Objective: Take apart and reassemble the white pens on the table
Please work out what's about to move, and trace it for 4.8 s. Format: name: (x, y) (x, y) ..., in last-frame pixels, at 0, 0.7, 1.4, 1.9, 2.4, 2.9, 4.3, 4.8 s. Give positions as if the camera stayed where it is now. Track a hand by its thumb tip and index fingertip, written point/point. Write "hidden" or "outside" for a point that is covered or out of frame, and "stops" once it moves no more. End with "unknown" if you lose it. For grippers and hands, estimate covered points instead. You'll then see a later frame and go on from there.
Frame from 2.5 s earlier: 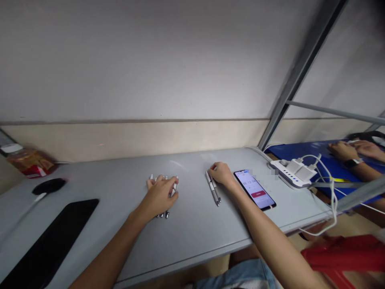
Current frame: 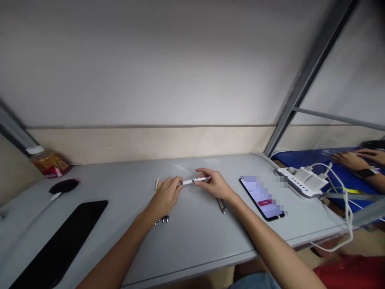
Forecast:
white pen with gray grip: (191, 181) (193, 177) (191, 184) (191, 184) (191, 185) (190, 184) (219, 173) (217, 174)
left hand: (182, 185)/(183, 186) (179, 184)/(185, 181) (183, 187)/(183, 190) (182, 186)/(183, 189) (182, 186)/(184, 190) (182, 186)/(183, 190) (173, 190)/(175, 182) (179, 190)/(179, 184)
right hand: (197, 182)/(195, 174) (210, 176)/(205, 174) (197, 183)/(195, 183) (201, 178)/(202, 188) (200, 180)/(202, 187) (199, 181)/(200, 187) (219, 159)/(217, 155) (217, 160)/(215, 156)

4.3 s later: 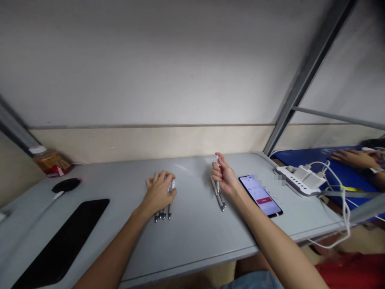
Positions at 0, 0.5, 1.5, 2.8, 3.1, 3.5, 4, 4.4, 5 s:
white pen with gray grip: (218, 173) (216, 174) (214, 198) (215, 203) stops
white pen with gray grip: (171, 200) (173, 200) (173, 200) (190, 181) (188, 183) (189, 180) (190, 181) (191, 183) (190, 179)
left hand: (173, 189)/(175, 181) (179, 190)/(179, 183) (179, 191)/(179, 186) (182, 184)/(183, 185) (173, 186)/(179, 190) (180, 184)/(180, 189) (182, 185)/(182, 187) (183, 186)/(184, 188) (178, 184)/(184, 182)
right hand: (218, 159)/(216, 155) (216, 159)/(214, 156) (207, 179)/(207, 177) (199, 175)/(202, 189) (197, 179)/(201, 188) (198, 178)/(197, 181) (198, 182)/(198, 181) (199, 183)/(197, 184) (208, 176)/(202, 175)

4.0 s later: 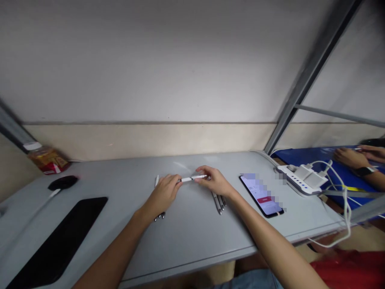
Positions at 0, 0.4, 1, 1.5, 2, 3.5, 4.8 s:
white pen with gray grip: (190, 179) (191, 181) (190, 177) (189, 180) (189, 179) (187, 180) (216, 173)
left hand: (182, 183)/(182, 185) (183, 183)/(184, 185) (178, 181)/(184, 180) (182, 183)/(183, 184) (181, 182)/(183, 183) (180, 181)/(180, 187) (169, 179)/(169, 178)
right hand: (198, 180)/(198, 179) (199, 180)/(197, 182) (208, 174)/(202, 173) (198, 180)/(193, 177) (198, 182)/(197, 179) (196, 183)/(194, 177) (215, 159)/(213, 153)

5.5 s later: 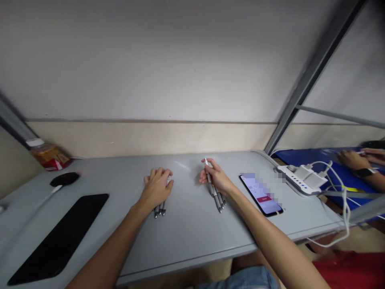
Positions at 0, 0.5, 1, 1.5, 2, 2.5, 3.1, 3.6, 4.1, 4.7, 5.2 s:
white pen with gray grip: (210, 177) (212, 196) (214, 201) stops
white pen with gray grip: (166, 197) (166, 197) (166, 197) (171, 190) (185, 195) (190, 178) (190, 178) (190, 179) (191, 179) (190, 179) (192, 176)
left hand: (172, 180)/(173, 177) (173, 181)/(173, 179) (173, 182)/(172, 181) (176, 187)/(177, 185) (189, 186)/(191, 185) (184, 180)/(186, 181) (178, 182)/(180, 188) (183, 181)/(181, 187) (183, 181)/(182, 186) (183, 182)/(186, 182) (180, 181)/(186, 178)
right hand: (206, 165)/(202, 162) (204, 181)/(204, 176) (208, 174)/(207, 168) (211, 170)/(210, 166) (194, 184)/(190, 180) (199, 172)/(201, 185) (199, 176)/(198, 178) (199, 178)/(197, 171) (198, 181)/(197, 178) (203, 179)/(197, 178) (208, 174)/(202, 172)

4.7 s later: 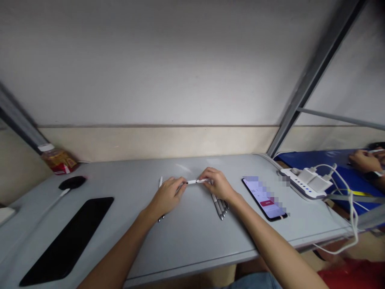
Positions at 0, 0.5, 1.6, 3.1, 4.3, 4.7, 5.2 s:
white pen with gray grip: (192, 182) (194, 179) (194, 181) (192, 184) (217, 176) (214, 177) (211, 182)
left hand: (186, 185)/(188, 186) (183, 184)/(188, 182) (186, 186)/(187, 187) (181, 184)/(181, 191) (168, 183)/(167, 178) (169, 185)/(168, 180) (171, 186)/(169, 181)
right hand: (205, 182)/(199, 181) (210, 177)/(204, 175) (202, 185)/(201, 180) (200, 185)/(198, 187) (215, 163)/(212, 158) (213, 164)/(210, 160) (207, 168)/(204, 167)

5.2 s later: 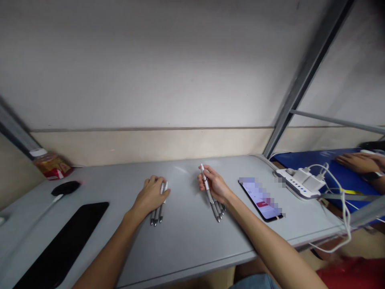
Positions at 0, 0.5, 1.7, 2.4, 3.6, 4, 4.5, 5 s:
white pen with gray grip: (206, 185) (208, 203) (210, 208) stops
white pen with gray grip: (163, 201) (164, 202) (167, 197) (187, 193) (189, 186) (189, 183) (190, 185) (191, 181)
left hand: (169, 189)/(166, 185) (170, 188)/(165, 185) (172, 190)/(166, 195) (191, 192)/(191, 195) (182, 188)/(182, 192) (182, 188)/(183, 189) (182, 188)/(183, 192) (179, 187)/(185, 184)
right hand: (204, 170)/(200, 169) (202, 189)/(201, 183) (203, 194)/(201, 182) (194, 184)/(200, 193) (199, 181)/(200, 187) (199, 185)/(197, 180) (199, 185)/(197, 186) (207, 178)/(201, 177)

